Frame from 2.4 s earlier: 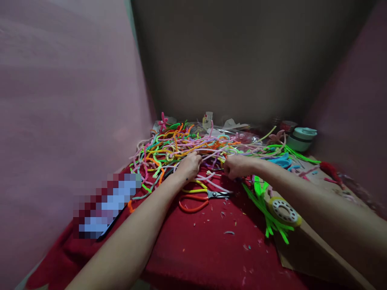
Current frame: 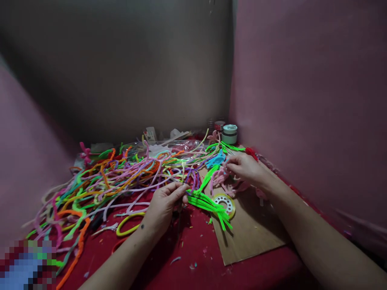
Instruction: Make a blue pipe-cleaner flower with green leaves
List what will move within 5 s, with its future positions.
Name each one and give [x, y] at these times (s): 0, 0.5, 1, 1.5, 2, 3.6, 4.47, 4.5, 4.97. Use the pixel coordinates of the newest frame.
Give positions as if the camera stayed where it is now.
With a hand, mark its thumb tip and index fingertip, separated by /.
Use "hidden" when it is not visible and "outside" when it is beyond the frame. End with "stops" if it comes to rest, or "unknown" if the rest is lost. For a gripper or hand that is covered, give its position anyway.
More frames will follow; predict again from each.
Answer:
thin wire stem with cream tip: [182, 192] [181, 193] [182, 194] [179, 196] [187, 199] [178, 197] [154, 184] stops
blue pipe-cleaner petal: [214, 161] [214, 161] [214, 161] [214, 155] [198, 191] [193, 180] [161, 173] stops
pink hot glue gun: [261, 194] [261, 194] [261, 194] [261, 194] [261, 194] hidden [204, 187] stops
left hand: [189, 186]/[189, 192] [186, 188]/[186, 194] [187, 190]/[188, 196] [184, 187]/[185, 191] [197, 203]/[199, 209] [190, 195]/[190, 199] [168, 182]/[169, 186] [169, 183]/[169, 186] [172, 184]/[173, 188]
right hand: [230, 167]/[227, 172] [234, 158]/[231, 161] [230, 160]/[228, 163] [223, 152]/[220, 152] [214, 186]/[207, 183] unknown

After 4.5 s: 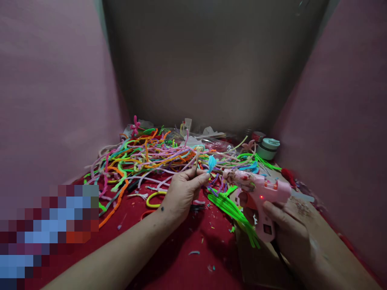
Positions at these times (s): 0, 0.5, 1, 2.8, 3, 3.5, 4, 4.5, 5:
thin wire stem with cream tip: [196, 171] [197, 172] [198, 173] [198, 172] [197, 172] [199, 172] [206, 176] [214, 192] [218, 197]
blue pipe-cleaner petal: [212, 164] [214, 166] [214, 167] [214, 167] [213, 166] [215, 167] [223, 172] [239, 183] [246, 186]
pink hot glue gun: [261, 193] [259, 193] [259, 195] [259, 198] [261, 199] [308, 233] [317, 238] [333, 252] [333, 252]
left hand: [211, 175]/[208, 178] [214, 177]/[212, 181] [212, 178]/[211, 183] [212, 178]/[210, 182] [211, 177]/[210, 180] [212, 177]/[211, 179] [219, 183]/[214, 187] [230, 197]/[227, 203] [224, 187]/[231, 196]
right hand: [261, 203]/[247, 194] [260, 203]/[245, 193] [259, 204]/[244, 194] [255, 212]/[243, 197] [254, 211]/[243, 196] [311, 246]/[308, 227] [322, 253]/[319, 237] [231, 204]/[223, 194] [236, 194]/[236, 192]

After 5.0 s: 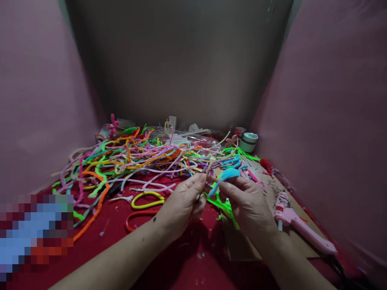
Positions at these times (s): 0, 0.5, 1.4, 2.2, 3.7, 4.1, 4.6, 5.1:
thin wire stem with cream tip: [203, 189] [206, 191] [209, 192] [210, 193] [217, 192] [214, 194] [203, 196] [202, 196]
blue pipe-cleaner petal: [226, 176] [228, 174] [228, 179] [228, 180] [221, 185] [214, 181] [207, 171] [200, 163]
left hand: [208, 179]/[215, 187] [211, 186]/[213, 197] [215, 189]/[218, 191] [215, 192]/[214, 200] [213, 197]/[215, 203] [218, 198]/[219, 196] [214, 190]/[212, 200] [213, 185]/[207, 191]
right hand: [218, 184]/[219, 183] [221, 181]/[221, 182] [218, 184]/[219, 186] [216, 189]/[220, 192] [217, 187]/[214, 187] [217, 186]/[214, 181] [215, 186]/[208, 182] [237, 149]/[239, 152]

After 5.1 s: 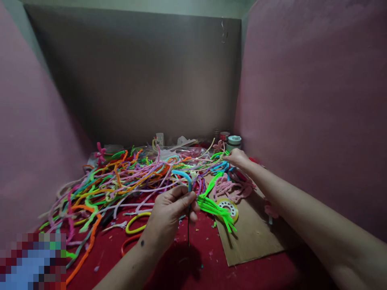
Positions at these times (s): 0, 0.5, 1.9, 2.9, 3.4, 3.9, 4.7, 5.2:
thin wire stem with cream tip: [189, 208] [189, 220] [201, 216] [199, 213] [192, 215] [158, 205] [161, 204] [161, 205]
blue pipe-cleaner petal: [184, 176] [180, 176] [198, 186] [194, 183] [190, 181] [151, 167] [161, 170] [162, 171]
blue pipe-cleaner petal: [220, 167] [218, 159] [221, 198] [216, 191] [211, 185] [175, 165] [179, 172] [180, 172]
pink hot glue gun: [272, 212] [272, 212] [272, 212] [301, 211] [255, 234] [214, 182] [217, 192] hidden
left hand: [197, 195]/[193, 202] [191, 191]/[189, 191] [211, 209]/[206, 218] [209, 204]/[204, 209] [204, 201]/[201, 205] [169, 181]/[167, 185] [176, 184]/[173, 188] [176, 185]/[173, 189]
right hand: [223, 154]/[226, 156] [222, 155]/[223, 154] [246, 204]/[240, 189] [296, 224]/[286, 211] [258, 259]/[245, 229] [218, 195]/[207, 203] [213, 208]/[209, 204] unknown

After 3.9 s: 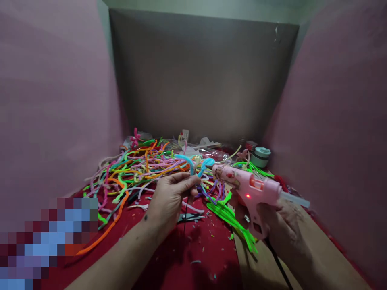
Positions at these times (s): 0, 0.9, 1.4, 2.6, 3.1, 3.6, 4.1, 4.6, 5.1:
blue pipe-cleaner petal: [187, 160] [193, 165] stops
blue pipe-cleaner petal: [207, 164] [209, 172] stops
pink hot glue gun: [251, 191] [243, 202] hidden [241, 203] stops
left hand: [201, 177]/[198, 181] [206, 182]/[201, 186] [206, 183]/[201, 187] [207, 184]/[202, 187] [206, 182]/[203, 187] [207, 183]/[203, 188] [208, 184]/[203, 190] stops
right hand: [255, 206]/[238, 211] [239, 218]/[233, 212] unknown

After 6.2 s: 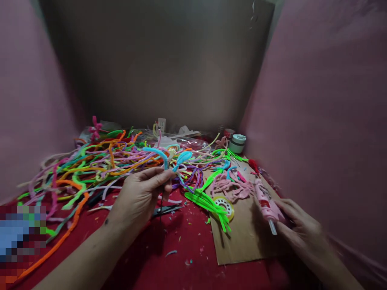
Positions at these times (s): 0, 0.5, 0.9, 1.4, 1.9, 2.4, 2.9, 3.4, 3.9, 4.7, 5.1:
thin wire stem with cream tip: [163, 189] [171, 195] [175, 205] [181, 212] [180, 208] [182, 208] [183, 210] [186, 217] [187, 222] [194, 199] [194, 200]
blue pipe-cleaner petal: [160, 153] [170, 159] [175, 164] [181, 170] [186, 175] [187, 178] [186, 180] [184, 186] [185, 191] [199, 174] [200, 172]
blue pipe-cleaner petal: [183, 159] [191, 166] [200, 172] [208, 178] [208, 176] [207, 178] [207, 178] [208, 187] [212, 197] [208, 185] [204, 181]
pink hot glue gun: [267, 205] [271, 204] [278, 212] stops
left hand: [176, 174]/[172, 173] [184, 179]/[180, 180] [190, 188]/[187, 190] [194, 195]/[193, 197] [196, 194]/[192, 203] [196, 195]/[192, 207] [196, 199]/[193, 209] [195, 214]/[196, 218] [195, 223]/[193, 228] [195, 202]/[197, 212] [194, 200]/[196, 210]
right hand: [270, 215]/[266, 201] [273, 207]/[268, 197] [237, 205]/[228, 201] [197, 194]/[199, 192] [195, 192]/[194, 195] [194, 194]/[195, 195] [193, 194]/[193, 197] [193, 204]/[194, 215] [193, 211]/[197, 218] [197, 196]/[198, 198] [195, 193]/[196, 194]

